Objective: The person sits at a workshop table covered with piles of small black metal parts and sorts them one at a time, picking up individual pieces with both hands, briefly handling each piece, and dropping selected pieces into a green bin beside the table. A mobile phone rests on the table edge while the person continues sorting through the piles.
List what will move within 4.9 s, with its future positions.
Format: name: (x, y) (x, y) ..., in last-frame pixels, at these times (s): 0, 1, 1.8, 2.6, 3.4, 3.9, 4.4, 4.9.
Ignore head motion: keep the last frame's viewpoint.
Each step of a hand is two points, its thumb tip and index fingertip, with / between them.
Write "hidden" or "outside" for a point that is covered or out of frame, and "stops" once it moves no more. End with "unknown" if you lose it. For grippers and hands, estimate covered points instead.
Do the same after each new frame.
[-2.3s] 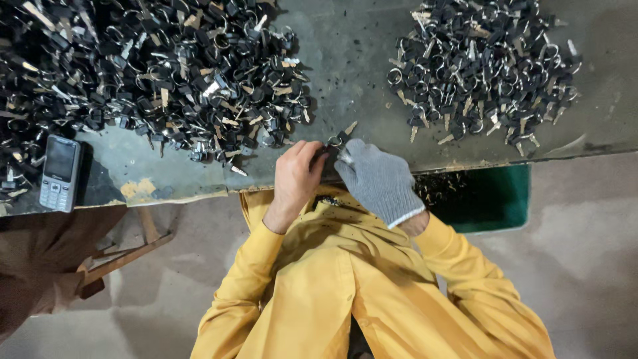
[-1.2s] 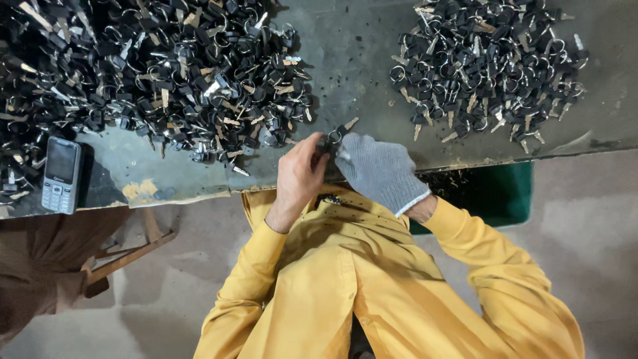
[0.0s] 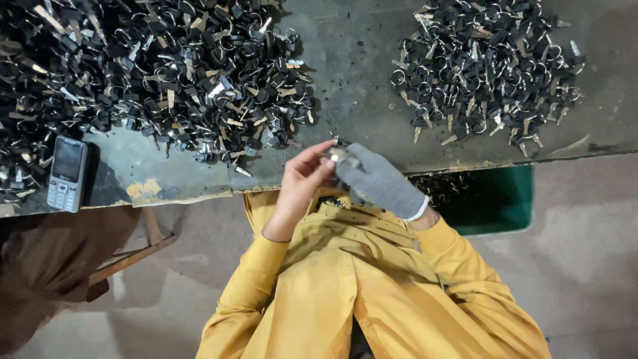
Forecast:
small metal trimming blade: (341, 157) hidden (346, 158) (346, 156) (359, 131) (355, 137) (340, 152) (344, 149)
black-headed keys on a ring: (336, 146) (334, 139) (331, 140) (335, 141) (340, 132) (393, 105) stops
black-headed keys on a ring: hidden hidden hidden hidden hidden (311, 126) (328, 134) (329, 136)
left hand: (333, 163)/(333, 138) (326, 161)/(325, 153) (320, 165)/(327, 143) (324, 165)/(326, 148) (325, 150)/(328, 133) (314, 140)/(312, 131) (323, 152)/(320, 143) (323, 154)/(322, 144)
right hand: (340, 168)/(345, 157) (340, 154)/(350, 149) (343, 168)/(354, 159) (342, 163)/(356, 155) (354, 137)/(369, 129) (346, 146)/(357, 124) (333, 158)/(348, 152) (339, 155)/(352, 148)

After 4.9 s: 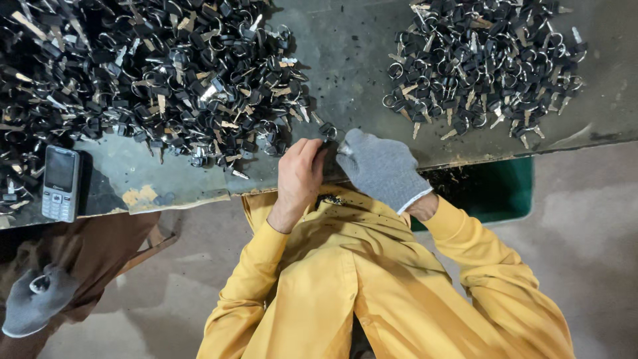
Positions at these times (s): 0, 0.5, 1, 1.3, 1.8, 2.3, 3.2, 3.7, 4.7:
small metal trimming blade: (344, 149) (339, 145) (354, 142) (346, 153) (345, 152) (344, 151) (340, 157) (360, 138) (367, 135)
black-headed keys on a ring: (328, 135) (333, 132) (339, 136) (329, 132) (332, 136) (332, 135) (331, 148) (344, 128) (393, 94)
left hand: (323, 153)/(322, 144) (323, 154)/(324, 146) (336, 145)/(334, 128) (328, 151)/(325, 142) (322, 157)/(325, 146) (324, 154)/(324, 145) (329, 157)/(329, 136) (330, 157)/(338, 138) (317, 153)/(318, 136)
right hand: (339, 154)/(353, 147) (341, 150)/(352, 143) (348, 159)/(358, 139) (342, 160)/(357, 154) (344, 158)/(349, 149) (341, 155)/(353, 148) (332, 167)/(343, 151) (349, 145)/(364, 125) (358, 150)/(368, 120)

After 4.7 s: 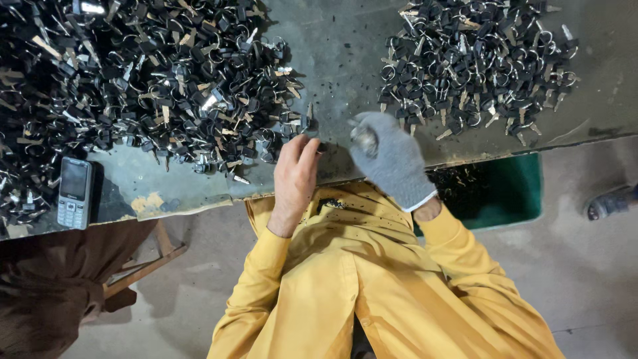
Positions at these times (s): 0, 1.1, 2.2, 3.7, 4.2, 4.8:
small metal trimming blade: (362, 137) (338, 155) (337, 156) (360, 135) (344, 151) (343, 151)
black-headed keys on a ring: (316, 151) (331, 147) (330, 143) (343, 144) (337, 138) (337, 139)
left hand: (315, 157)/(315, 140) (322, 164)/(324, 153) (324, 158)/(320, 150) (337, 156)/(335, 144) (327, 159)/(329, 146) (326, 156)/(330, 149)
right hand: (354, 152)/(362, 122) (338, 160)/(349, 153) (336, 160)/(346, 153) (356, 142)/(369, 132) (344, 154)/(357, 146) (341, 150)/(352, 145)

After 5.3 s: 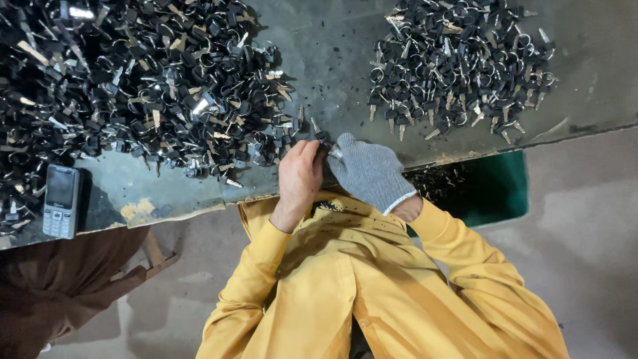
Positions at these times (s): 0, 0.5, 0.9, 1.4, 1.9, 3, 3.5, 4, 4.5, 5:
small metal trimming blade: (335, 153) (333, 155) (335, 155) (336, 155) (335, 166) (335, 153) (342, 145) (349, 135) (341, 144) (334, 156)
black-headed keys on a ring: (323, 140) (321, 141) (322, 141) (324, 142) (331, 156) (328, 139) (327, 140) (339, 123) (369, 89) (369, 89)
black-headed keys on a ring: (301, 126) (301, 126) (301, 126) (301, 126) (301, 126) (301, 126) (301, 126) (300, 124) (324, 152) (328, 143)
left hand: (320, 154)/(318, 143) (317, 158)/(316, 147) (314, 158)/(315, 147) (318, 163)/(318, 146) (325, 163)/(330, 144) (320, 162)/(318, 146) (319, 162)/(321, 147) (296, 143)/(304, 118) (328, 154)/(327, 143) (319, 158)/(316, 149)
right hand: (331, 157)/(347, 151) (329, 159)/(341, 155) (337, 156)/(347, 154) (334, 164)/(347, 157) (328, 173)/(338, 156) (334, 160)/(348, 153) (330, 165)/(338, 158) (344, 145)/(353, 133) (336, 158)/(341, 130) (330, 161)/(341, 155)

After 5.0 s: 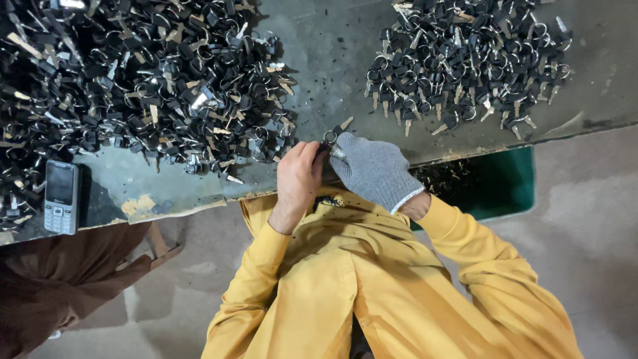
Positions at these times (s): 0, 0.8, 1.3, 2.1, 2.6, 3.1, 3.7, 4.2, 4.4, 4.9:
left hand: (323, 154)/(319, 145) (320, 158)/(319, 146) (320, 156)/(317, 140) (319, 158)/(318, 144) (313, 161)/(320, 142) (313, 157)/(319, 140) (315, 164)/(322, 146) (314, 157)/(329, 133) (326, 146)/(326, 135) (317, 160)/(319, 149)
right hand: (333, 157)/(345, 151) (336, 156)/(349, 146) (334, 158)/(348, 149) (335, 168)/(351, 159) (327, 161)/(338, 149) (315, 160)/(325, 153) (325, 163)/(334, 152) (343, 171)/(350, 149) (340, 164)/(352, 150) (335, 156)/(344, 148)

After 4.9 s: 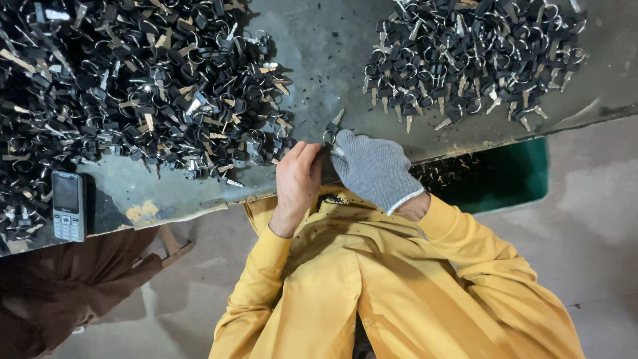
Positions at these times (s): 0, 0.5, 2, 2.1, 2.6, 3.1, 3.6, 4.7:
small metal trimming blade: (337, 150) hidden (342, 130) (335, 147) (338, 152) (342, 157) (345, 162) hidden
black-headed keys on a ring: (330, 135) (328, 135) (363, 94) stops
left hand: (318, 158)/(319, 147) (319, 157)/(320, 141) (316, 155)/(312, 137) (317, 156)/(311, 143) (312, 160)/(312, 152) (311, 161)/(311, 148) (323, 160)/(333, 138) (312, 162)/(311, 150)
right hand: (335, 154)/(345, 146) (339, 164)/(348, 155) (339, 140)/(350, 127) (332, 156)/(344, 145) (323, 154)/(336, 146) (323, 167)/(333, 154) (341, 175)/(349, 153) (330, 160)/(341, 154)

